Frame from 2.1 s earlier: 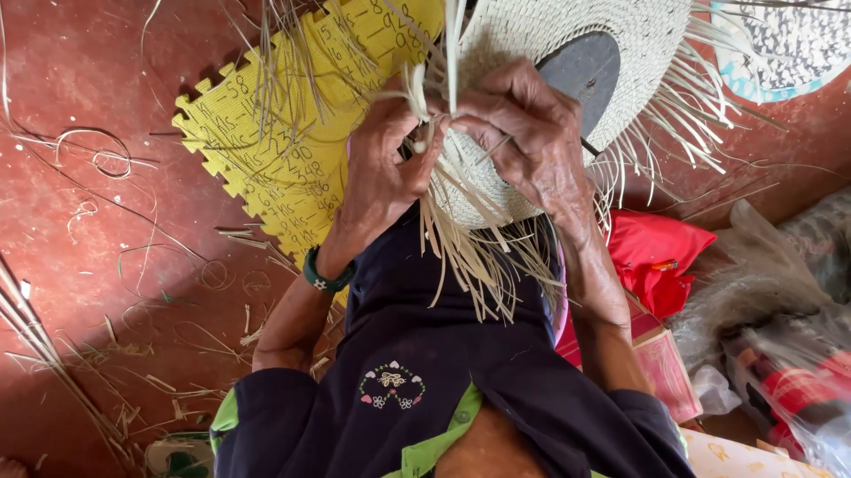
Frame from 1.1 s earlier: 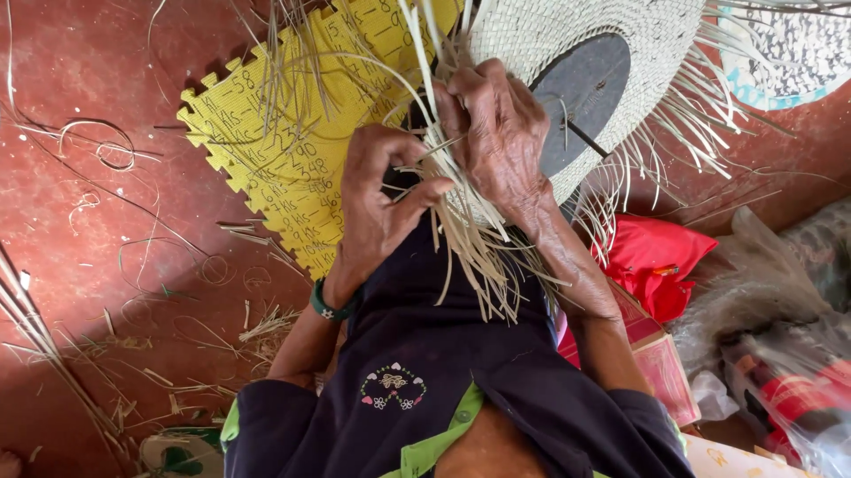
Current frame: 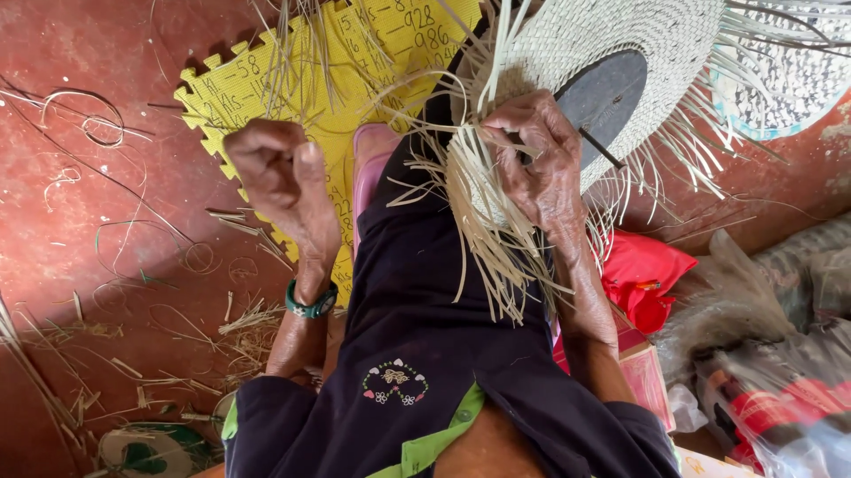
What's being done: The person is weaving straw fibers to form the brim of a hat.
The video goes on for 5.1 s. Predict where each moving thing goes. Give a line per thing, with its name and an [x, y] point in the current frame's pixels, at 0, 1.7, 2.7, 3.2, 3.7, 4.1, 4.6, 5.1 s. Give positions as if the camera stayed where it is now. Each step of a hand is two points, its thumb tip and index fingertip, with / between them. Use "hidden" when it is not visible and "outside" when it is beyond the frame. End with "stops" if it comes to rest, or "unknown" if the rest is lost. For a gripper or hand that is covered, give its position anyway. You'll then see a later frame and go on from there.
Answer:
woven straw hat with black center disc: [592, 106] [593, 105] [589, 105] [592, 113] [598, 113] [593, 110] [595, 104] [582, 84]
left hand: [316, 142]/[303, 145] [469, 138]/[449, 118] [458, 132]/[456, 114] [480, 108]/[467, 133] [470, 108]/[452, 110] [442, 162]/[456, 184] [363, 49]/[361, 65] [338, 37]/[327, 27]
right hand: [513, 139]/[491, 124] [521, 96]/[515, 104] [458, 178]/[467, 144] [472, 194]/[468, 168] [463, 219]/[465, 200] [459, 199]/[456, 184] [477, 199]/[460, 188] [471, 197]/[456, 175]

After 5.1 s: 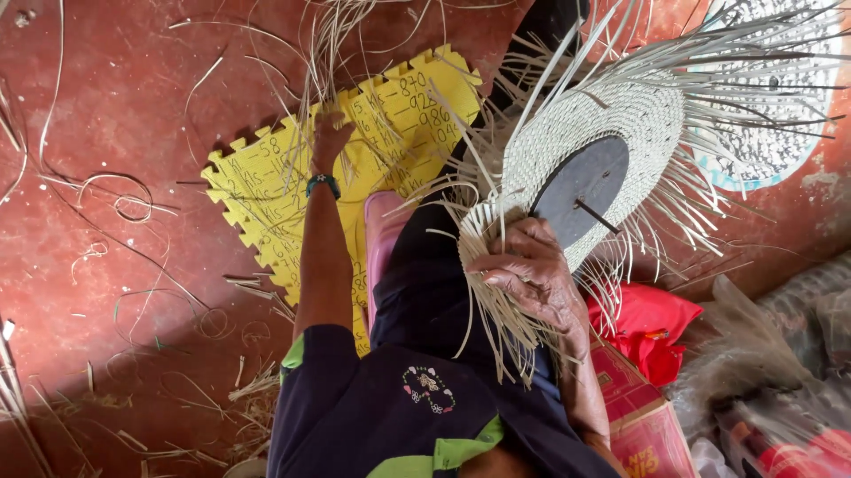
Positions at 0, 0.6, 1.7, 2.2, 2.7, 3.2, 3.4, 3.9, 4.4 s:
long straw strand: hidden [334, 107] [237, 192] [618, 363] [423, 55] [580, 299] [554, 285] [569, 232] [517, 207]
left hand: [353, 123]/[342, 115] [334, 93]/[333, 91] [88, 185]/[40, 170] [572, 406]/[587, 415] [71, 138]/[106, 189] [543, 304]/[549, 299] [534, 294]/[534, 291] [274, 219]/[279, 220] [479, 326]/[492, 317]
right hand: [487, 283]/[472, 263] [494, 294]/[476, 273] [530, 290]/[530, 244] [591, 351]/[582, 288] [800, 301]/[730, 291] [606, 305]/[603, 277] [556, 288]/[549, 280] [594, 233]/[590, 243] [527, 201]/[534, 207]

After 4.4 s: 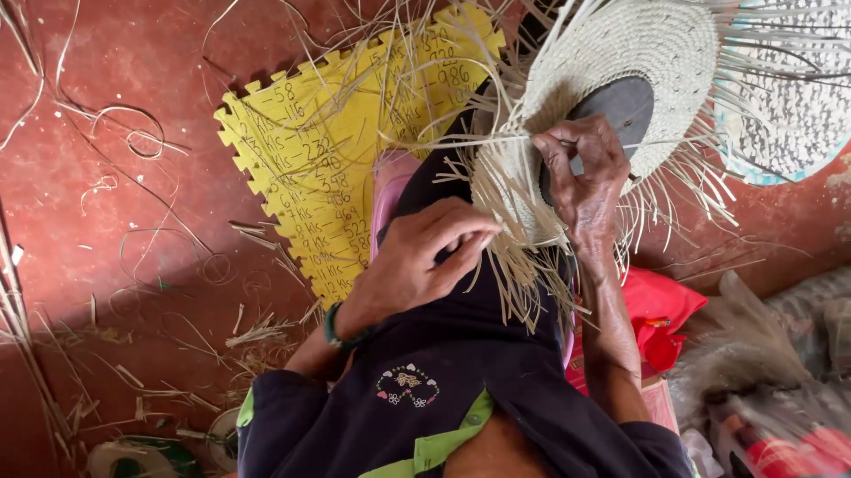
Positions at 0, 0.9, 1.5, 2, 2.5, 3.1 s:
woven straw hat with black center disc: [598, 126] [603, 130] [603, 130] [609, 129] [611, 137] [611, 138]
long straw strand: [532, 135] [551, 114] [543, 129] [542, 130] hidden hidden
left hand: [481, 231]/[496, 221] [491, 129]/[487, 129] [478, 132]/[483, 138] [479, 142]/[485, 130] [489, 139]/[494, 139] [498, 137]/[493, 146]
right hand: [543, 129]/[549, 136] [571, 111]/[582, 112] [502, 125]/[500, 108] [496, 130]/[500, 125] [517, 112]/[533, 127] [545, 115]/[520, 120]

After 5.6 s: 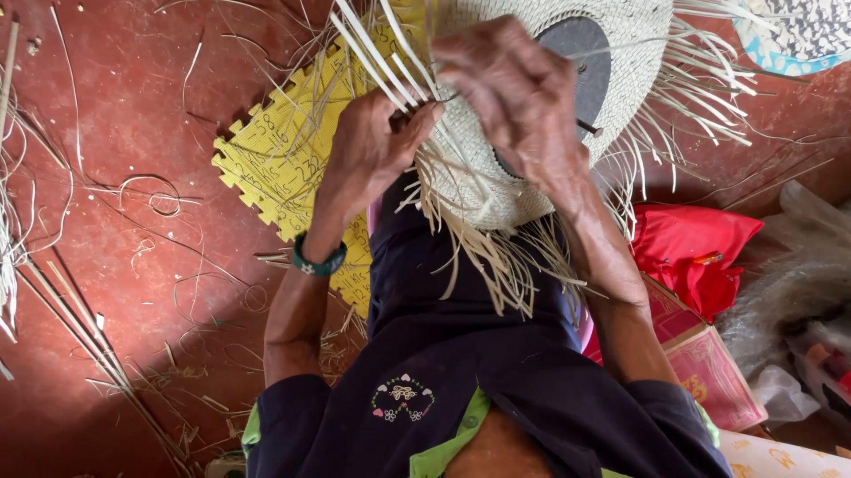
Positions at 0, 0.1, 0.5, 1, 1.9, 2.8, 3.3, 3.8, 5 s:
long straw strand: [578, 54] [585, 66] [577, 80] [535, 153] hidden hidden hidden hidden hidden
left hand: [424, 111]/[411, 127] [402, 105]/[419, 97] [434, 110]/[433, 105] [407, 106]/[447, 90] [428, 98]/[415, 125] [437, 113]/[426, 128] [397, 212]/[436, 105] [428, 116]/[431, 124] [433, 124]/[421, 124]
right hand: [455, 63]/[446, 70] [458, 65]/[460, 59] [453, 95]/[463, 91] [458, 123]/[455, 122] [509, 205]/[506, 210] [513, 237]/[517, 241] [601, 353]/[568, 336] [459, 112]/[433, 99] [445, 104]/[440, 103]

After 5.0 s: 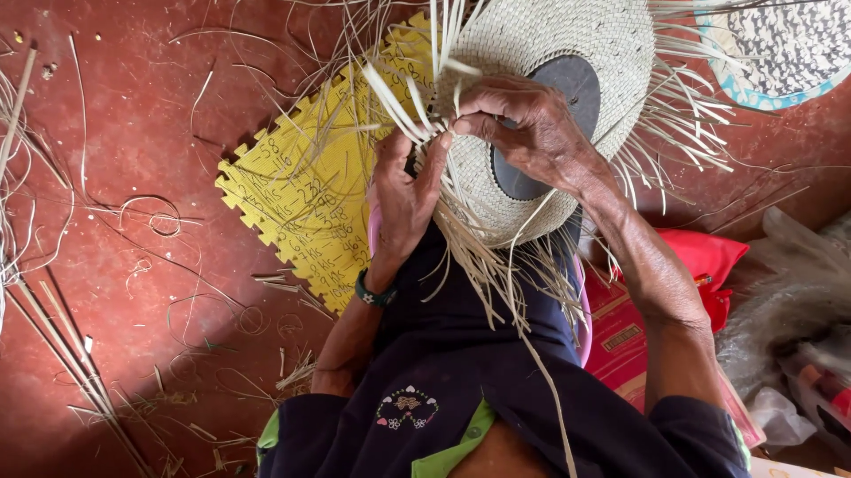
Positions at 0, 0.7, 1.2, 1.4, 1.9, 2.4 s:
woven straw hat with black center disc: [545, 126] [543, 119] [535, 123] [535, 123] [536, 120] [529, 120]
left hand: [442, 144]/[430, 144] [414, 142]/[410, 140] [411, 148]/[418, 158] [415, 152]/[421, 158] [415, 147]/[426, 152] [419, 152]/[423, 166]
right hand: [457, 125]/[452, 124] [467, 161]/[446, 155] [469, 86]/[463, 105] [464, 127]/[459, 105] [477, 109]/[477, 106] [454, 165]/[451, 140]

